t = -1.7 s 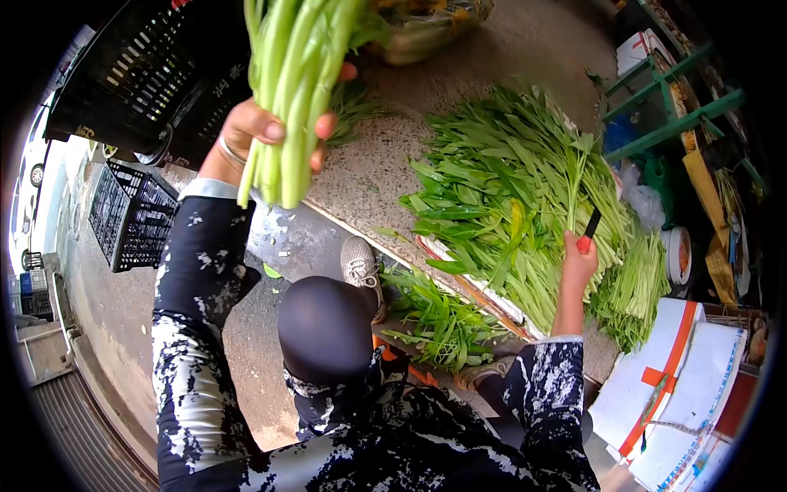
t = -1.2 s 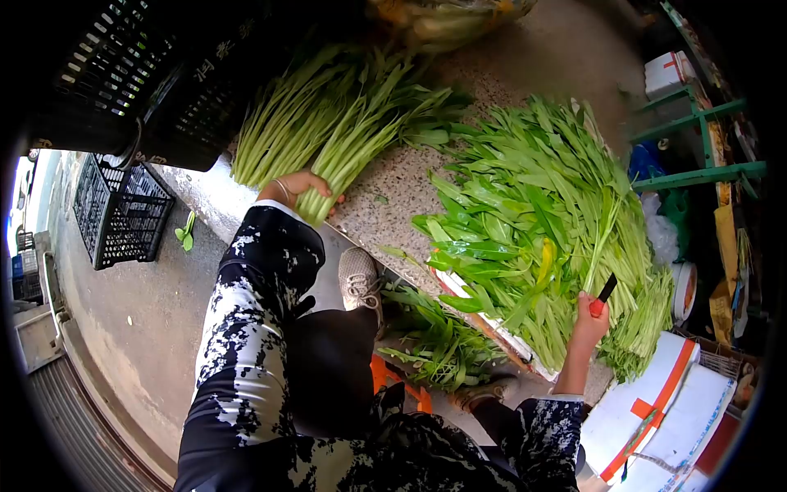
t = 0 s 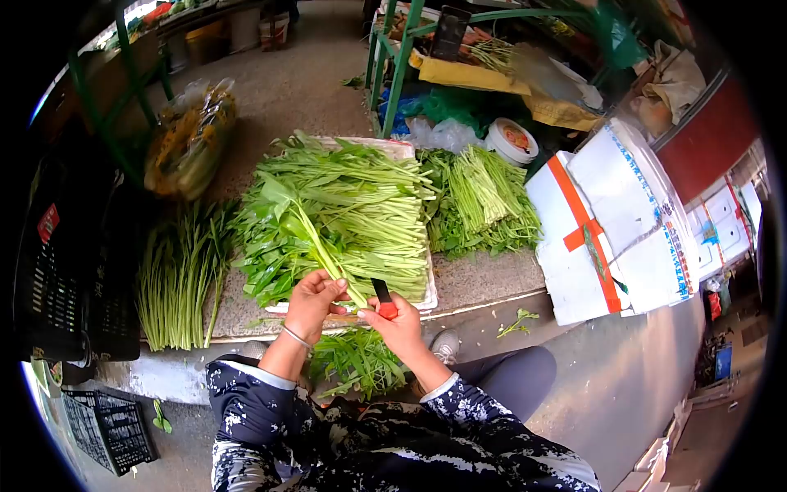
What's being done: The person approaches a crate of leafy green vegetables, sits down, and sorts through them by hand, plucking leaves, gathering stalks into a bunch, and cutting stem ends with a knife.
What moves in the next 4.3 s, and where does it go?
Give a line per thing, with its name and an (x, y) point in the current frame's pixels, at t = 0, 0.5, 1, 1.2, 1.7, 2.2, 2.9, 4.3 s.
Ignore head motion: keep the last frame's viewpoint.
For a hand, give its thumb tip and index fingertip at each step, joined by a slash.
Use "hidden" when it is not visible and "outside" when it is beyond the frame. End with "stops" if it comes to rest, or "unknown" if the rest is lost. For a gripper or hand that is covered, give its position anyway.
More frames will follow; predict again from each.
small knife with red handle: (385, 300) (469, 268) (456, 269) stops
bunch of leafy water spinach stalks: (317, 246) (341, 249) (359, 246) (350, 248) (350, 241) (305, 234) (282, 263) (325, 263)
left hand: (341, 281)/(340, 278) (359, 285)/(355, 278) (369, 283)/(365, 278) (363, 277)/(357, 272) (361, 280)/(351, 271) (329, 262)/(319, 258) (309, 264)/(305, 260) (342, 278)/(341, 281)
right hand: (366, 309)/(374, 304) (457, 269)/(466, 270) (378, 296)/(377, 296) (383, 309)/(385, 310) (379, 311)/(377, 311) (356, 337)/(363, 341) (368, 232)/(368, 228) (356, 304)/(359, 307)

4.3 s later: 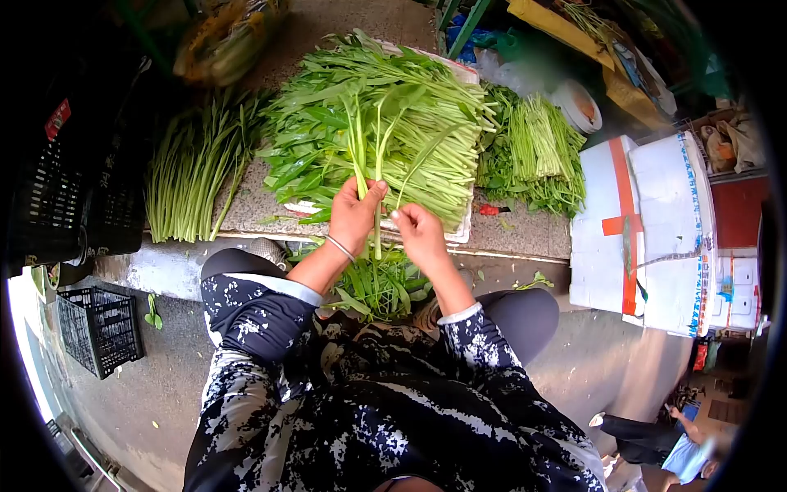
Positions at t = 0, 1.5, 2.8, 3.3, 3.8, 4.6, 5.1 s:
bunch of leafy water spinach stalks: (368, 166) (295, 131) (337, 181) (356, 190) (357, 189) (330, 179) (328, 187)
left hand: (384, 186)/(381, 189) (307, 147)/(320, 144) (357, 171)/(360, 173) (384, 197)/(378, 196) (376, 200)/(375, 194) (357, 185)/(350, 184) (349, 185)/(352, 184)
right hand: (391, 219)/(393, 223) (423, 217)/(428, 207) (437, 171)/(444, 168) (394, 211)/(391, 204) (392, 275)/(396, 273) (390, 254)/(390, 258) (391, 213)/(397, 209)

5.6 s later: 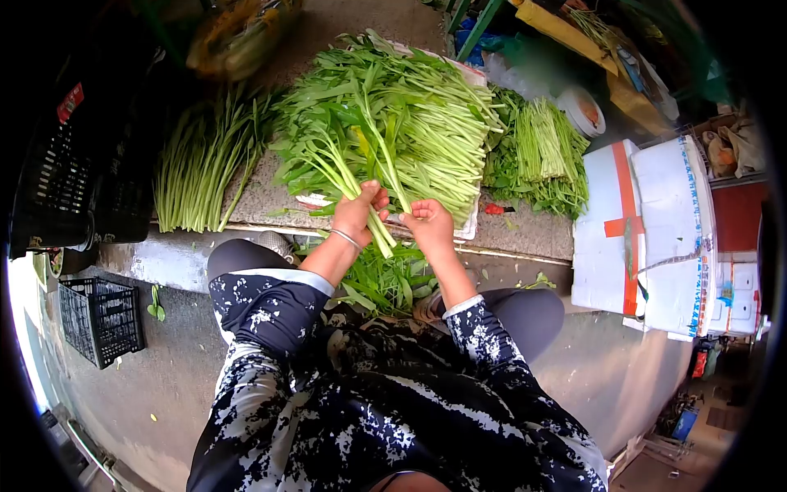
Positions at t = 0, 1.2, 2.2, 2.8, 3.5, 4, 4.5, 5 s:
bunch of leafy water spinach stalks: (350, 187) (368, 187) (367, 190) (329, 161) (333, 163) (343, 169) (349, 165) (369, 168)
left hand: (376, 182)/(375, 185) (391, 206)/(389, 207) (387, 211)/(381, 213) (356, 162)/(355, 155) (363, 170)/(362, 162) (373, 174)/(370, 169) (392, 182)/(385, 178) (399, 198)/(389, 188)
right hand: (402, 213)/(412, 207) (390, 195)/(387, 203) (391, 206)/(394, 212) (435, 136)/(442, 130) (493, 103)/(495, 100) (420, 168)/(425, 160) (408, 200)/(410, 188) (421, 202)/(426, 195)

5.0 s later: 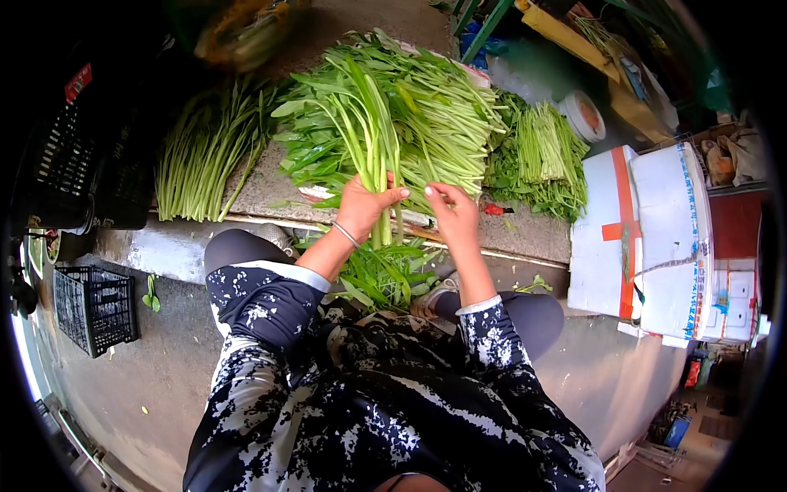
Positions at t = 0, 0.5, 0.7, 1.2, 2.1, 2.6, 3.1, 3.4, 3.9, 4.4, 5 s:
bunch of leafy water spinach stalks: (375, 160) (376, 167) (368, 164) (383, 172) (331, 168) (375, 176) (366, 171) (371, 178) (371, 179) (348, 158) (310, 145)
left hand: (404, 190)/(395, 180) (400, 188)/(394, 182) (396, 180)/(389, 176) (402, 196)/(406, 192) (354, 159)/(353, 162) (399, 186)/(395, 183) (391, 188)/(387, 182) (394, 199)/(388, 190) (391, 199)/(391, 196) (371, 178)/(370, 176) (333, 145)/(332, 141)
right hand: (425, 195)/(430, 190) (410, 202)/(410, 204) (399, 269)/(408, 266) (418, 179)/(414, 178) (427, 174)/(432, 172) (412, 200)/(407, 198) (399, 219)/(405, 219) (404, 187)/(405, 175) (398, 188)/(398, 193) (440, 149)/(453, 148) (481, 136)/(489, 122)

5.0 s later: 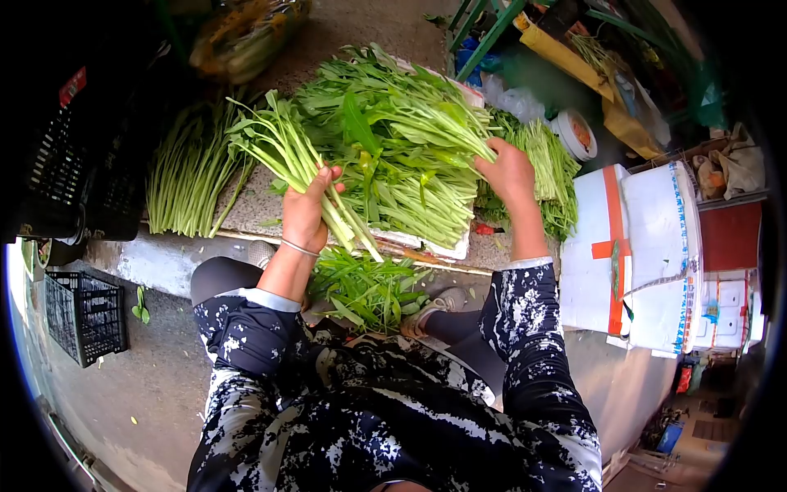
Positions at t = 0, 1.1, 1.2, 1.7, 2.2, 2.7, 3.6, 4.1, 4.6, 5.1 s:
bunch of leafy water spinach stalks: (305, 170) (354, 192) (366, 193) (363, 199) (329, 179) (342, 183) (334, 181) (340, 178) (353, 187) (364, 194)
left hand: (328, 170)/(327, 166) (383, 199)/(379, 192) (395, 207)/(389, 199) (392, 210)/(387, 200) (354, 186)/(351, 174) (374, 189)/(365, 183) (364, 192)/(359, 186) (368, 184)/(364, 180) (386, 199)/(379, 191) (390, 217)/(384, 203)
right hand: (476, 162)/(485, 147) (434, 180)/(426, 172) (425, 184)/(417, 175) (405, 202)/(400, 202) (430, 175)/(436, 176) (423, 190)/(431, 190) (425, 224)/(432, 223) (432, 191)/(436, 188) (415, 257)/(417, 251) (396, 227)/(394, 229)

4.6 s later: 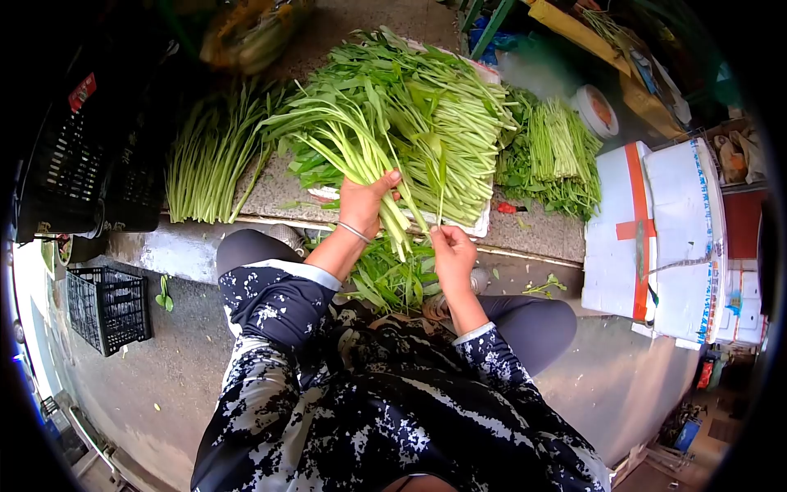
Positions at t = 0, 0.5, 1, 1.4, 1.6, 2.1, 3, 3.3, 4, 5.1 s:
bunch of leafy water spinach stalks: (364, 162) (375, 169) (338, 158) (324, 155) (335, 156) (362, 157) (326, 154) (333, 156) (327, 155) (377, 168)
left hand: (397, 173)/(390, 165) (402, 191)/(396, 177) (365, 163)/(360, 155) (352, 149)/(346, 142) (360, 154)/(359, 152) (395, 171)/(389, 166) (356, 154)/(349, 152) (360, 156)/(353, 154) (357, 155)/(352, 154) (407, 178)/(402, 168)
right hand: (431, 233)/(433, 226) (409, 202)/(409, 204) (434, 198)/(433, 197) (448, 145)/(450, 145) (461, 147)/(454, 145) (429, 200)/(429, 192) (446, 158)/(452, 160) (479, 153)/(478, 154) (437, 152)/(449, 153) (414, 178)/(415, 172)

